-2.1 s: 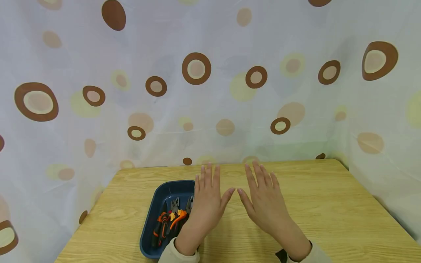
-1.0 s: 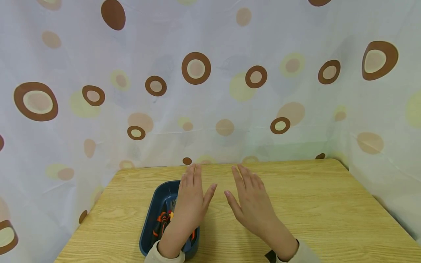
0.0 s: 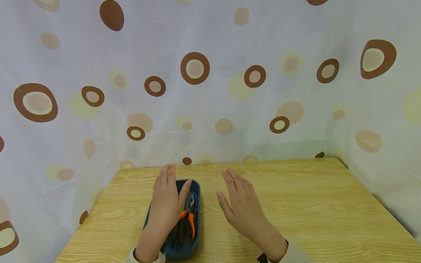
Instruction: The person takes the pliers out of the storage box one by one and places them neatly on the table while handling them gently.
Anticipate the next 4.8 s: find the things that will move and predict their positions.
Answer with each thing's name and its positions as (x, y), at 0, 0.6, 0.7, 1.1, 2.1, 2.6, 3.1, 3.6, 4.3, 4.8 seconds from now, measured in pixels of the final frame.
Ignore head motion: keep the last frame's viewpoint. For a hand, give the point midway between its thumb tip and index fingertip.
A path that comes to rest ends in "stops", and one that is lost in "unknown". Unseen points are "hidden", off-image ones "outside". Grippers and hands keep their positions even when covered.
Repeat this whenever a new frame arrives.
left hand: (188, 171) (177, 171) (175, 172) (169, 173) (155, 180) (154, 187) (156, 196) (161, 198) stops
right hand: (224, 180) (220, 183) (218, 184) (217, 185) (213, 190) (212, 193) (211, 196) (211, 198) (208, 199) (205, 199)

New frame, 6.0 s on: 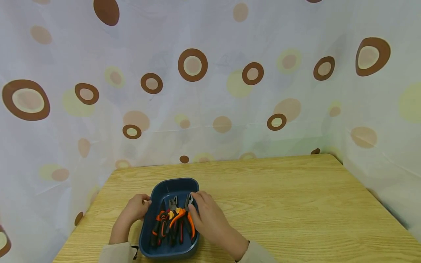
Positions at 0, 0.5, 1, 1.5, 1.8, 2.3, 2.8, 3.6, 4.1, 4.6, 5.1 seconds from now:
orange and black needle-nose pliers: (185, 214) (185, 214) (185, 214) (185, 213) (185, 213) (183, 213) (183, 214) (184, 213) (182, 210) (181, 206) (182, 202)
right hand: (195, 196) (187, 203) (183, 215) (179, 217) (178, 214) (178, 217) (179, 219) (181, 220) (179, 218) (178, 213) (183, 208)

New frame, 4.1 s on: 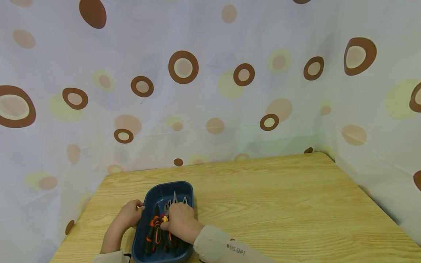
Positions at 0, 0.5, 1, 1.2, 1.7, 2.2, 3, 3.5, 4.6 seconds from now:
orange and black needle-nose pliers: (176, 214) (173, 210) (175, 206) (175, 205) (181, 201) (191, 199) (205, 201) (207, 207) (205, 215)
right hand: (173, 222) (171, 217) (177, 212) (177, 210) (183, 208) (193, 203) (205, 206) (207, 210) (204, 214)

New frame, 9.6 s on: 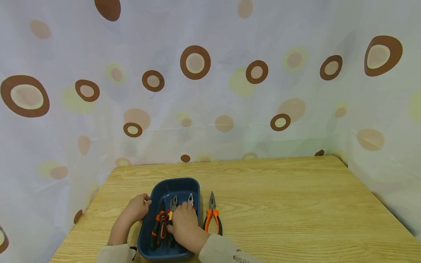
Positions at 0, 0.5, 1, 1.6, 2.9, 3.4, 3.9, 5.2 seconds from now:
yellow and black combination pliers: (174, 215) (174, 215) (174, 215) (174, 216) (175, 216) (176, 214) (175, 206) (205, 194)
right hand: (180, 217) (179, 216) (174, 220) (174, 218) (177, 221) (178, 221) (180, 213) (207, 199)

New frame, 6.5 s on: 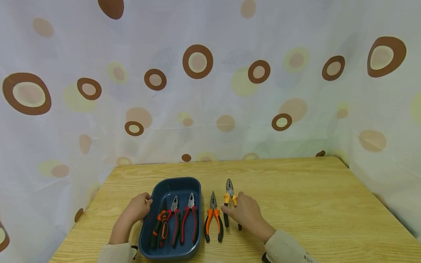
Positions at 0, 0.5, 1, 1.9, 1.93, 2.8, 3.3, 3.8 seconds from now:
yellow and black combination pliers: (231, 199) (232, 205) (231, 210) stops
right hand: (233, 201) (232, 209) (233, 215) (232, 217) (232, 217) (231, 212) (217, 200) (196, 199)

